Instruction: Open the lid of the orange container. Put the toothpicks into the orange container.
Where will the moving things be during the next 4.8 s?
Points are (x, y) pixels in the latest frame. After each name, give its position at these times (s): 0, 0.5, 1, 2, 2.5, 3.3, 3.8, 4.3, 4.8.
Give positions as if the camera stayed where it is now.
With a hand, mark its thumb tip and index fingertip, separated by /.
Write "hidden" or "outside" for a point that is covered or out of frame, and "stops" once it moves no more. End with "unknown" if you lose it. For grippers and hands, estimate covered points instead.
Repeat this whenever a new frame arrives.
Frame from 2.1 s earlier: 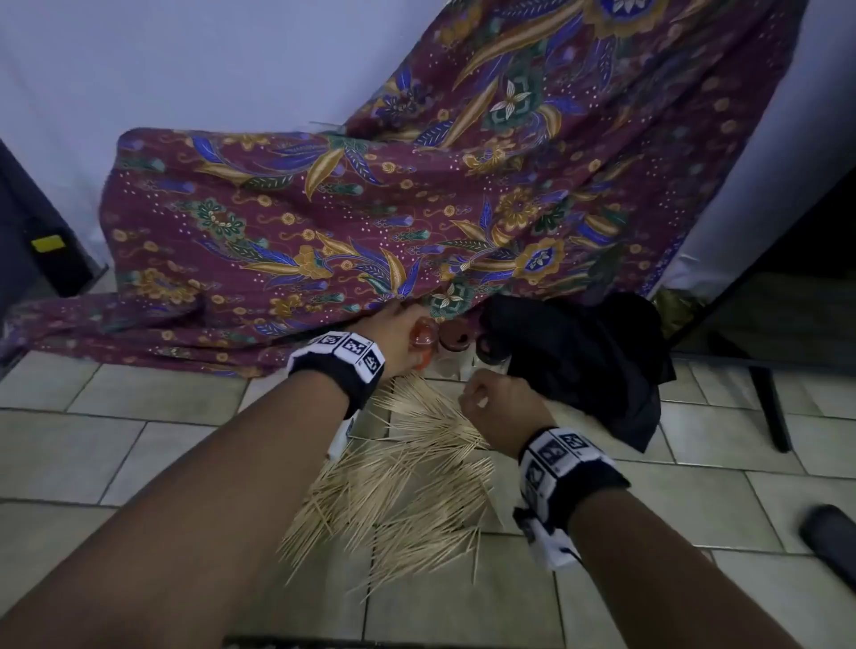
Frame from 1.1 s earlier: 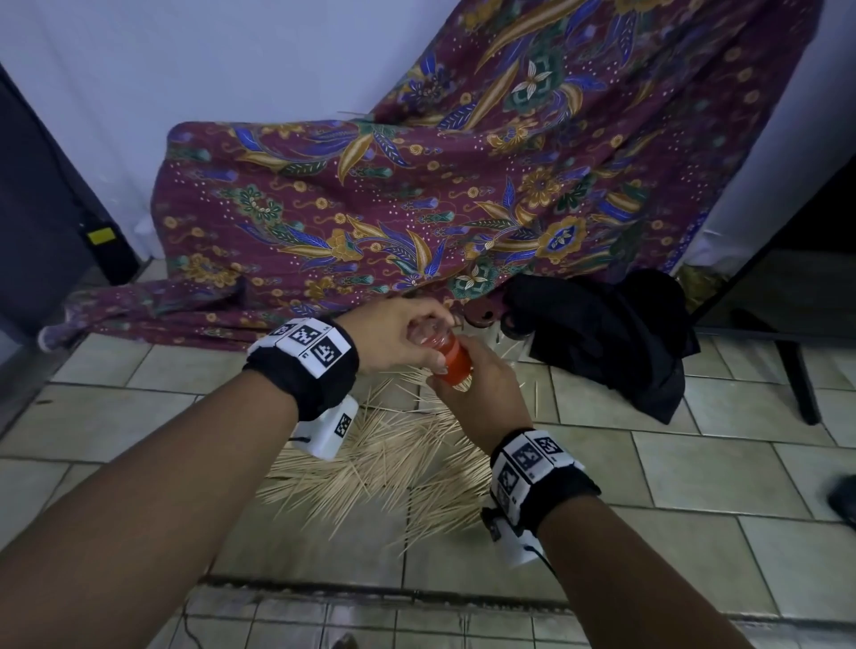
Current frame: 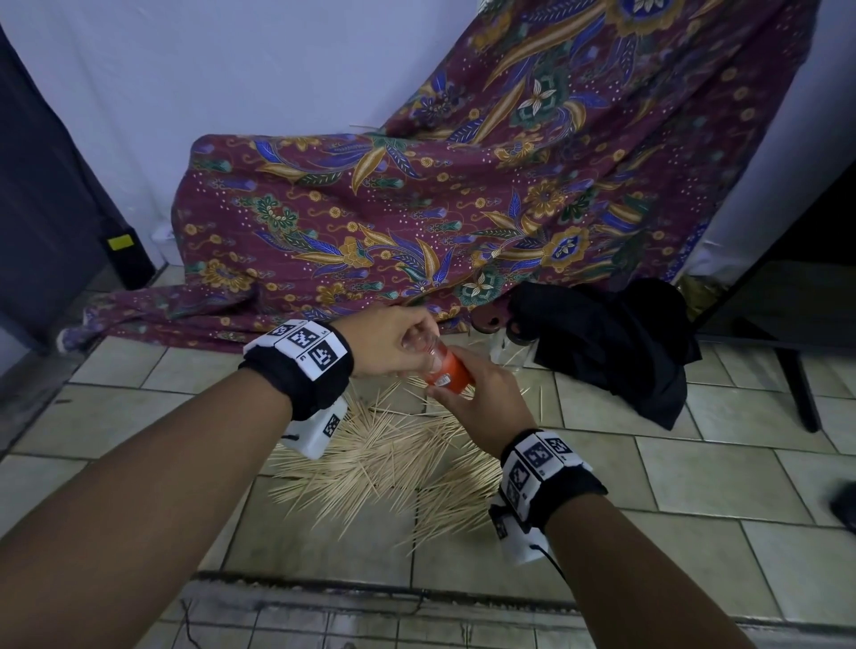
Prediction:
orange container: (449, 372) (449, 370) (479, 372) (498, 405) (538, 418) (569, 446) (566, 446) (559, 440) (557, 440)
clear plastic lid: (423, 344) (417, 351) (391, 348) (360, 367) stops
small bunch of toothpicks: hidden hidden hidden hidden hidden hidden hidden (515, 406) (562, 401)
left hand: (438, 363)/(438, 342) (437, 332)/(420, 342) (406, 357)/(392, 347) (348, 375)/(350, 362) (415, 370)/(415, 355) (508, 465)/(493, 429) (495, 444)/(486, 437) (507, 416)/(501, 416) (567, 400)/(553, 399)
right hand: (428, 388)/(439, 350) (429, 388)/(444, 351) (457, 392)/(478, 357) (480, 423)/(498, 387) (516, 436)/(536, 401) (550, 453)/(571, 428) (547, 460)/(566, 440) (542, 445)/(562, 435) (540, 448)/(562, 437)

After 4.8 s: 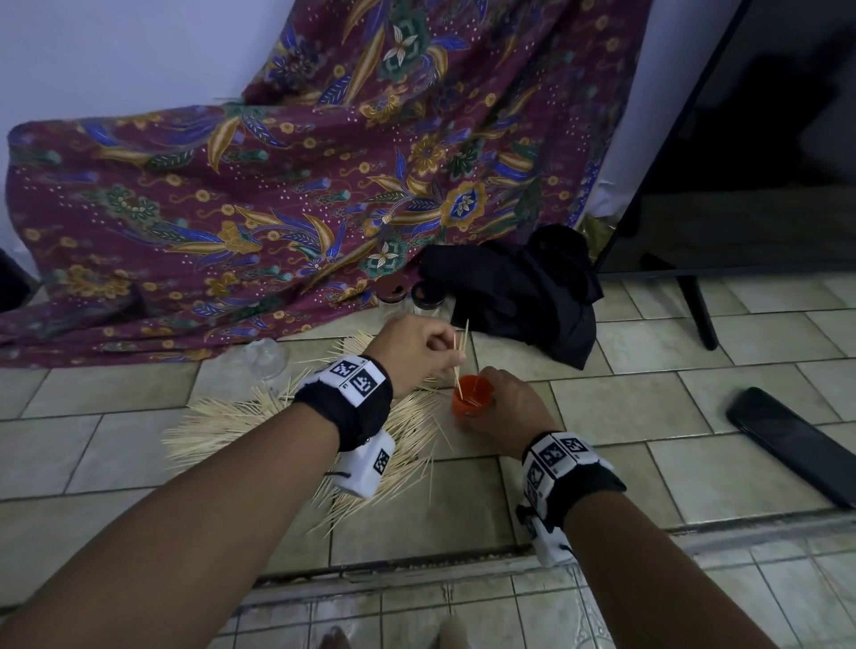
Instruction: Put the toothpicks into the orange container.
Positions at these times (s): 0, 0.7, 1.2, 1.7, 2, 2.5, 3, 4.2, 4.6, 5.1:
small bunch of toothpicks: (460, 359) (472, 391) (467, 393) (467, 392) (467, 391) (463, 392) hidden hidden hidden hidden
small bunch of toothpicks: hidden hidden hidden (418, 385) (417, 368) (417, 344) (460, 381) (461, 390) hidden hidden
small bunch of toothpicks: hidden hidden hidden hidden hidden hidden hidden hidden (418, 398) (417, 380)
left hand: (465, 357)/(452, 358) (467, 391)/(469, 378) (415, 441)/(419, 384) (399, 394)/(417, 380) (403, 381)/(399, 386) (423, 356)/(422, 352) (467, 376)/(468, 372) (445, 373)/(451, 358) (413, 418)/(415, 390) (409, 382)/(407, 383)
right hand: (453, 408)/(477, 393) (453, 409)/(475, 393) (451, 411)/(472, 381) (447, 412)/(466, 382) (448, 410)/(466, 381) (445, 414)/(463, 385) stops

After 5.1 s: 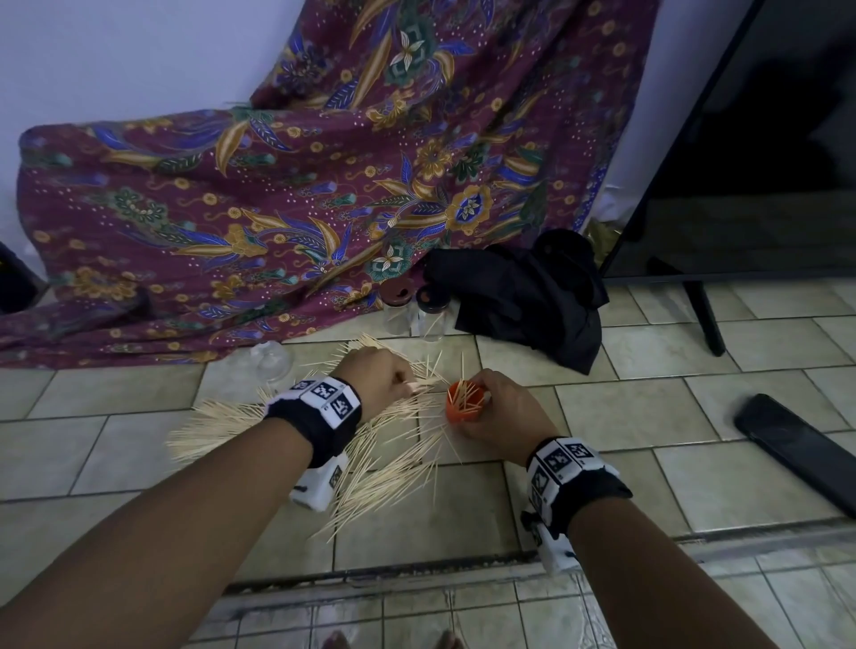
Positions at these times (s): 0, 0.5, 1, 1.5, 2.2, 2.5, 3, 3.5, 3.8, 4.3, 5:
small bunch of toothpicks: (421, 384) (455, 328) (470, 363) (456, 364) (458, 382) (461, 393) (463, 400) (463, 391) (465, 396) (463, 398) hidden
left hand: (414, 386)/(412, 386) (451, 343)/(447, 336) (469, 374)/(465, 370) (459, 370)/(453, 369) (463, 379)/(455, 378) (460, 389)/(462, 381) (448, 404)/(454, 403) (461, 384)/(470, 373) (474, 382)/(473, 378) (471, 378)/(468, 379) (449, 357)/(453, 350)

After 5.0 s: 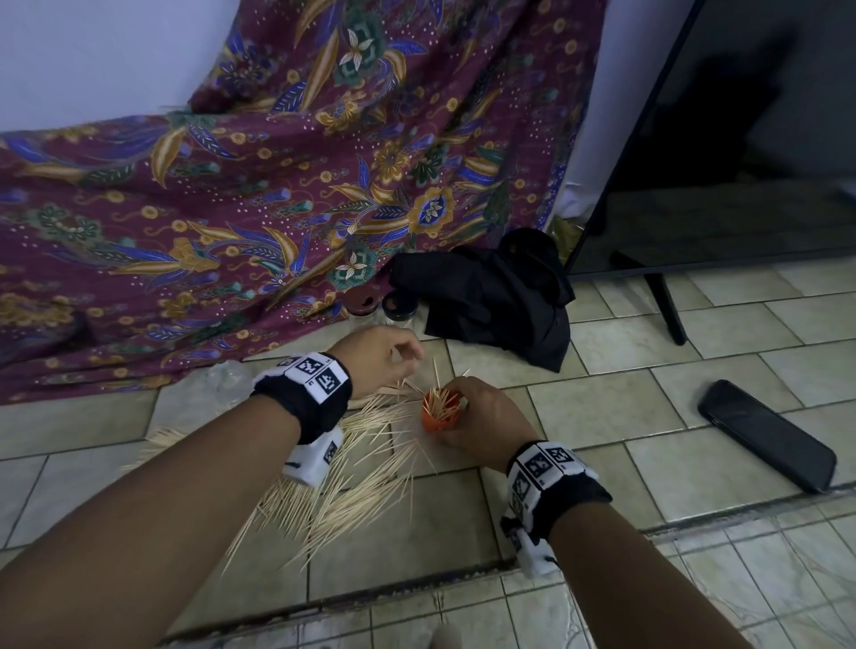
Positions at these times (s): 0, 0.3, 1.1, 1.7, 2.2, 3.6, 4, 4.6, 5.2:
orange container: (441, 412) (439, 413) (436, 413) (434, 410) (431, 405) (406, 399) (396, 409) (388, 407) (386, 410)
small bunch of toothpicks: hidden hidden (401, 384) (399, 338) (426, 373) hidden hidden hidden hidden
small bunch of toothpicks: hidden hidden hidden hidden hidden hidden (359, 414) (349, 376) (366, 396)
left hand: (419, 366)/(423, 358) (405, 427)/(401, 391) (378, 402)/(380, 405) (399, 344)/(397, 350) (429, 369)/(424, 375) (367, 430)/(367, 390) (341, 425)/(345, 415) (335, 376)/(341, 367) (351, 386)/(360, 385)
right hand: (425, 426)/(442, 401) (422, 427)/(441, 401) (419, 425)/(437, 400) (417, 421)/(435, 393) (417, 423)/(432, 389) (395, 423)/(406, 385) (382, 433)/(395, 395) (374, 431)/(386, 390) (377, 431)/(386, 384)

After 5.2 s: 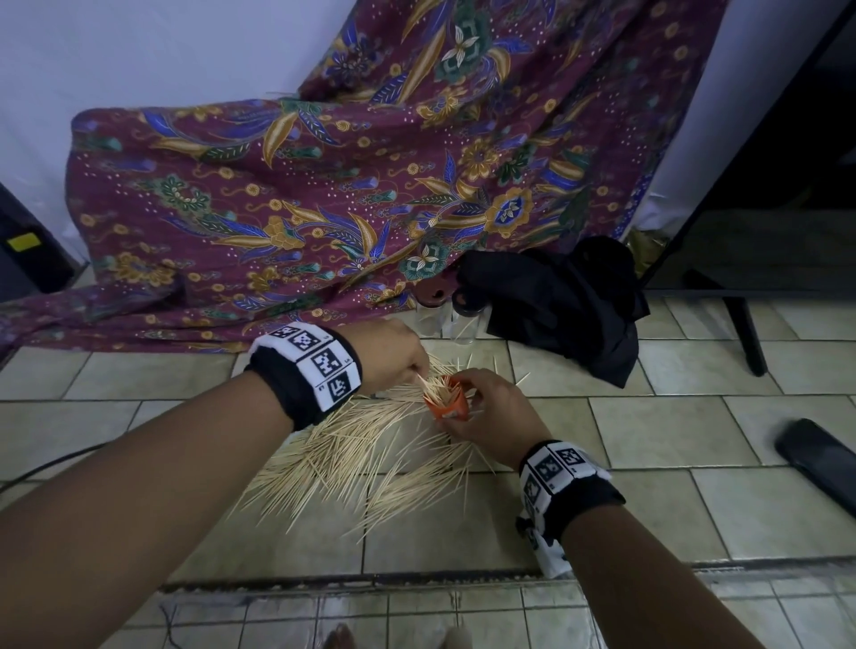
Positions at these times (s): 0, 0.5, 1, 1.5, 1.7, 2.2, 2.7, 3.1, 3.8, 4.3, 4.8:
orange container: (448, 401) (449, 402) (449, 396) (450, 394) (452, 392) (456, 387) (459, 388) (445, 373) (415, 385) stops
small bunch of toothpicks: hidden hidden hidden hidden hidden hidden hidden hidden (378, 413) (373, 385) (360, 350)
left hand: (421, 373)/(427, 374) (432, 379)/(453, 370) (432, 362)/(448, 359) (440, 324)/(452, 323) (446, 342)/(452, 346) (440, 371)/(463, 350) (428, 378)/(456, 350) (384, 385)/(394, 358) (366, 422)/(363, 413) (366, 388)/(364, 391) (349, 350)/(352, 356)
right hand: (439, 421)/(450, 377) (440, 420)/(452, 378) (441, 413)/(450, 374) (441, 414)/(451, 375) (442, 412)/(451, 375) (446, 408)/(458, 372) (448, 407)/(459, 374) (434, 394)/(448, 357) (406, 407)/(423, 362) stops

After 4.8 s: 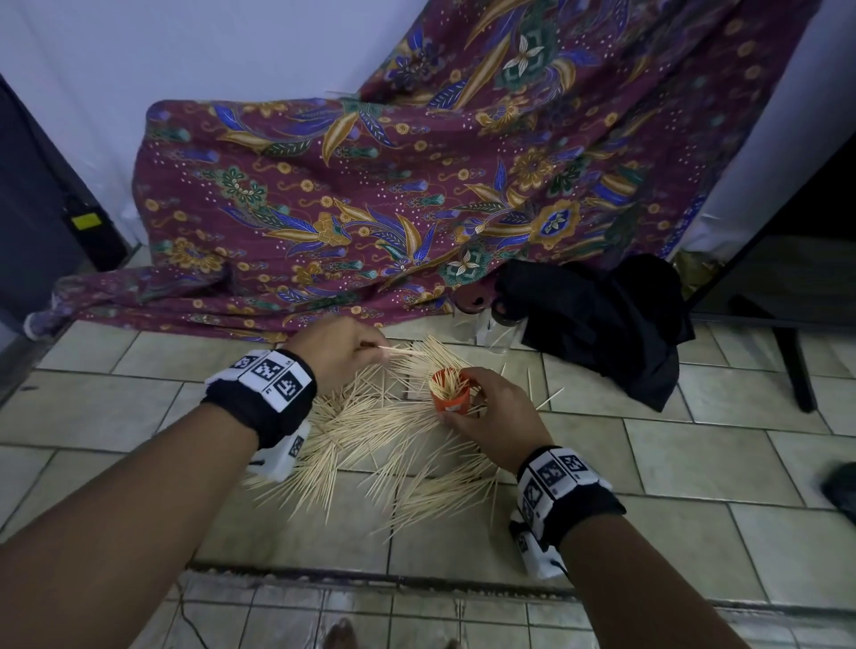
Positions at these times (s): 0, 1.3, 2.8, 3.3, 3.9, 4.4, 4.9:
small bunch of toothpicks: (400, 351) (454, 378) (458, 371) (460, 376) (458, 373) (455, 373) (453, 361)
left hand: (389, 350)/(390, 356) (449, 368)/(460, 363) (461, 351)/(470, 349) (445, 392)/(468, 351) (437, 376)/(456, 344) (446, 356)/(464, 357) (431, 341)/(447, 336)

